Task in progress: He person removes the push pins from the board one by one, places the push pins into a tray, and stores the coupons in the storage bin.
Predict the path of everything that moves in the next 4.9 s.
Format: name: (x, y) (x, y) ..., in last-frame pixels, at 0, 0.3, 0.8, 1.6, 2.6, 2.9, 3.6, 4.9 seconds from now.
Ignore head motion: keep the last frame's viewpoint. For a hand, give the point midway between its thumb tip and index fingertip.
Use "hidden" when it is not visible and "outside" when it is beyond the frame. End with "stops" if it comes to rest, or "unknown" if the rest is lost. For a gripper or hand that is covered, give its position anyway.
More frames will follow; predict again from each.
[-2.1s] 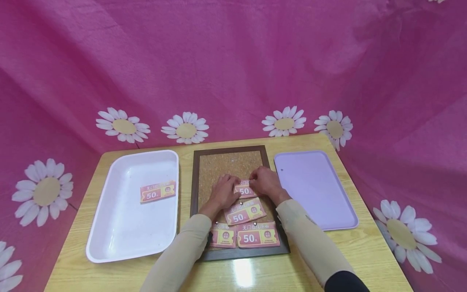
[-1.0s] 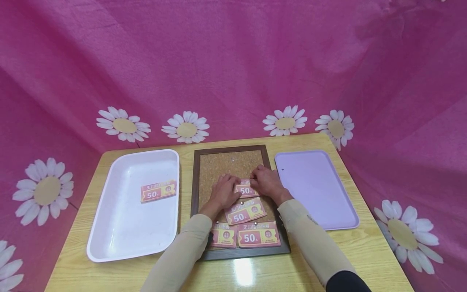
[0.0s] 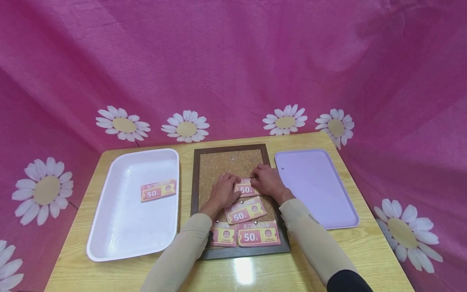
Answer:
pink and yellow coupon: (250, 187) (250, 188) (250, 188) (247, 184) (244, 178) (239, 170) (231, 164) (208, 158)
small metal push pin: (253, 178) (253, 178) (253, 178) (253, 174) (260, 171) (265, 171) (267, 172) (274, 175)
left hand: (243, 184) (243, 185) (244, 185) (241, 182) (236, 174) (231, 168) (222, 162) (200, 155)
right hand: (254, 177) (255, 178) (255, 178) (256, 173) (262, 170) (266, 172) (270, 172) (276, 175)

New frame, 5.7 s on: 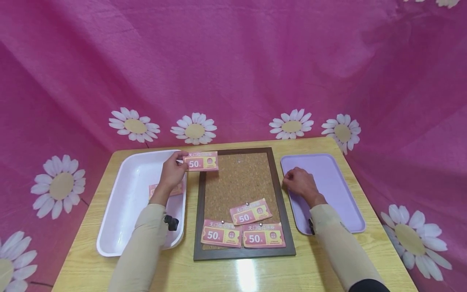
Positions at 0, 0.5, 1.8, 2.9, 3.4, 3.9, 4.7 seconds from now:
pink and yellow coupon: (201, 161) (188, 164) (174, 171) (167, 177) (165, 185) stops
small metal push pin: (285, 178) (287, 178) (292, 179) (295, 178) stops
left hand: (192, 158) (180, 160) (165, 169) (158, 176) (156, 182) stops
right hand: (286, 179) (289, 179) (295, 179) (298, 177) stops

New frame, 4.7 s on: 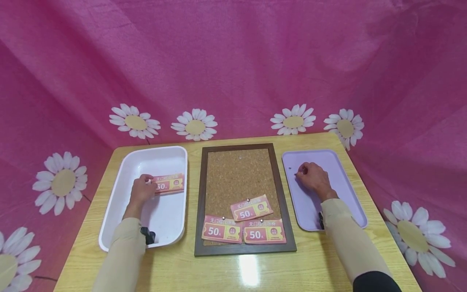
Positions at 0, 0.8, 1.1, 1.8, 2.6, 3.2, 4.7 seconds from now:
left hand: (160, 179) (164, 171) (166, 170) (173, 168) (179, 168) (184, 167) (207, 174)
right hand: (299, 172) (296, 166) (294, 165) (289, 164) (285, 163) (282, 163) (269, 176)

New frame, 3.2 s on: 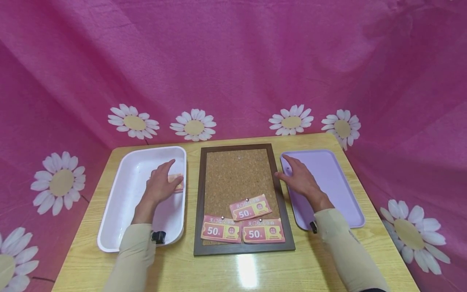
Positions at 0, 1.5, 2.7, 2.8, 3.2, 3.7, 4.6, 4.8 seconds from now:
left hand: (183, 167) (206, 174) (226, 185) (228, 187) (233, 190) (236, 193) (243, 200) (243, 201)
right hand: (280, 162) (268, 175) (258, 185) (257, 186) (254, 187) (251, 190) (249, 196) (249, 197)

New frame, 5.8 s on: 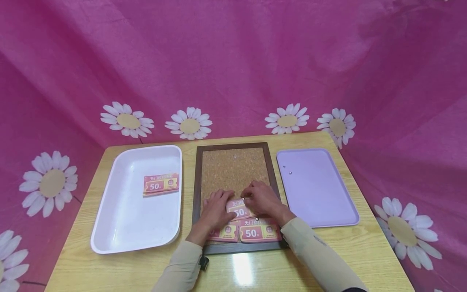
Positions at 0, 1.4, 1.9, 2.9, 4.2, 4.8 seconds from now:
pink and yellow coupon: (244, 208) (244, 208) (245, 207) (242, 202) (225, 183) (218, 179)
small metal push pin: (244, 198) (245, 197) (247, 193) (251, 185) (264, 182) (270, 184)
left hand: (239, 199) (238, 199) (238, 202) (236, 198) (221, 180) (213, 176)
right hand: (246, 197) (247, 194) (248, 192) (252, 184) (266, 181) (270, 184)

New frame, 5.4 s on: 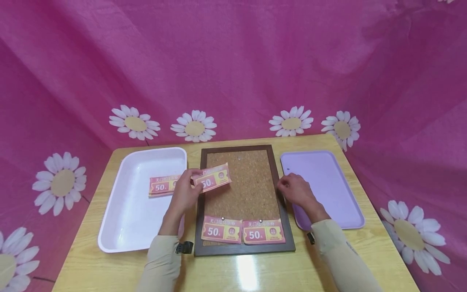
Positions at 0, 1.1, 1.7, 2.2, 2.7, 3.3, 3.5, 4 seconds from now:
pink and yellow coupon: (212, 178) (184, 172) (168, 171) (161, 173) (161, 175) (161, 175) (162, 179) (164, 183)
small metal push pin: (277, 185) (292, 179) (296, 177) (298, 176) stops
left hand: (206, 176) (177, 170) (160, 169) (154, 171) (153, 173) (154, 174) (155, 177) (158, 180)
right hand: (279, 184) (293, 177) (297, 175) stops

